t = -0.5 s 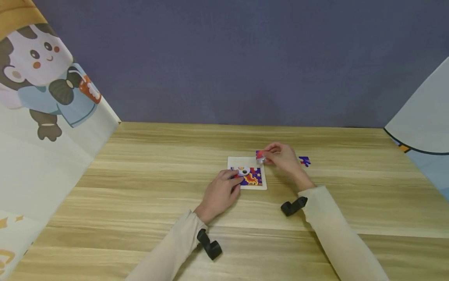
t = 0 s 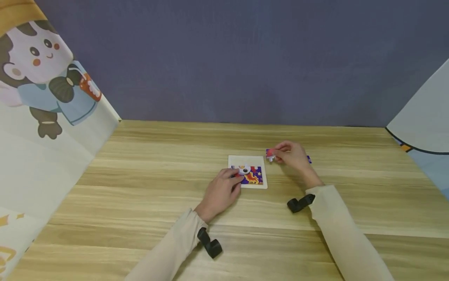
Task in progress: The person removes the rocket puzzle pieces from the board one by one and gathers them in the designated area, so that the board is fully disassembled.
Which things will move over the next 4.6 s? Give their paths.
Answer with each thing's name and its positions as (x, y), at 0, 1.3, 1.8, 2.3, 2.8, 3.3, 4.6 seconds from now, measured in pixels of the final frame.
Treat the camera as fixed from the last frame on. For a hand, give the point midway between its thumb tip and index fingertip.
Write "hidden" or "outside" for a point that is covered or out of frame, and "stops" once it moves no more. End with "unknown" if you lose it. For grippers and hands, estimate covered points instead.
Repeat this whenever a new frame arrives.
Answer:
right hand: (277, 151) (278, 154) (273, 159) (274, 159) (274, 159) (272, 162) (263, 172)

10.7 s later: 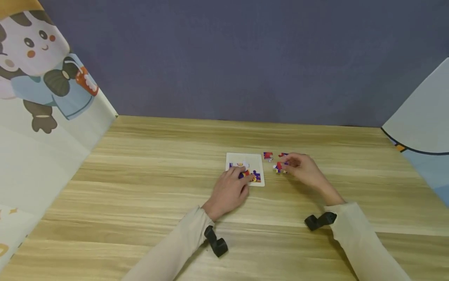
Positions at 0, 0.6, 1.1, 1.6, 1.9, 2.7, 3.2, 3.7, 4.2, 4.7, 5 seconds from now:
red, purple and white edge puzzle piece: (280, 167) (288, 169) (296, 170) (306, 170) (308, 171) (305, 172) (306, 172) (306, 172) hidden hidden hidden
right hand: (285, 166) (293, 166) (302, 168) (312, 167) (313, 169) (310, 171) (310, 172) (311, 171) (301, 172) (287, 168) (279, 168)

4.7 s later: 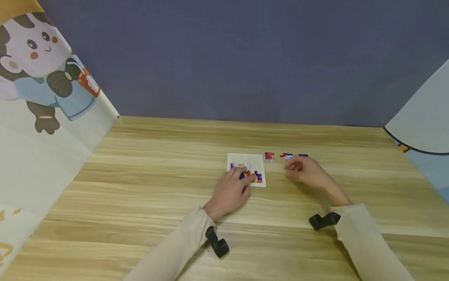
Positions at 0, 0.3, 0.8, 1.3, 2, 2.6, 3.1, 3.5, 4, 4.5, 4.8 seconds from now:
right hand: (288, 171) (280, 171) (269, 171) (262, 174) (260, 177) (260, 177) (260, 177) (261, 175) (260, 172) stops

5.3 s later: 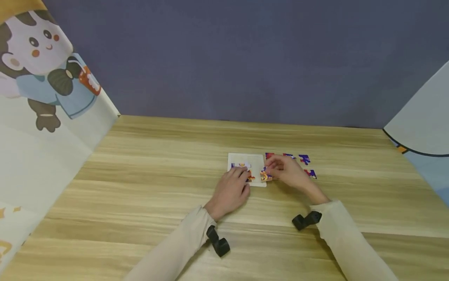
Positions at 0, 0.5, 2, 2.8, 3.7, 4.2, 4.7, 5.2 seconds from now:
purple corner puzzle piece with orange flame: (266, 175) (277, 173) (291, 173) stops
right hand: (268, 169) (281, 169) (297, 169) (296, 169) (295, 171) (292, 170) (283, 169) (270, 170)

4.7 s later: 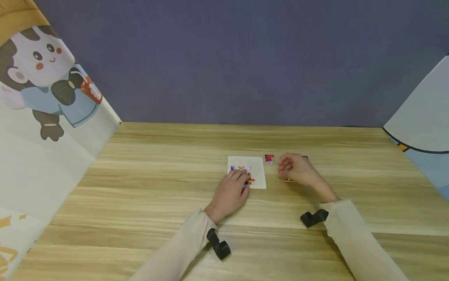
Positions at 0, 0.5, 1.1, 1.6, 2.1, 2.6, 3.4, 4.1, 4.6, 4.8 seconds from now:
white rocket window puzzle piece: (247, 169) (247, 169) (247, 169) (247, 169) (246, 170) (246, 170) (245, 168) (251, 166) (271, 164) (274, 164)
right hand: (282, 171) (269, 171) (256, 171) (253, 172) (252, 173) (252, 173) (251, 169) (255, 162) (276, 160) (280, 161)

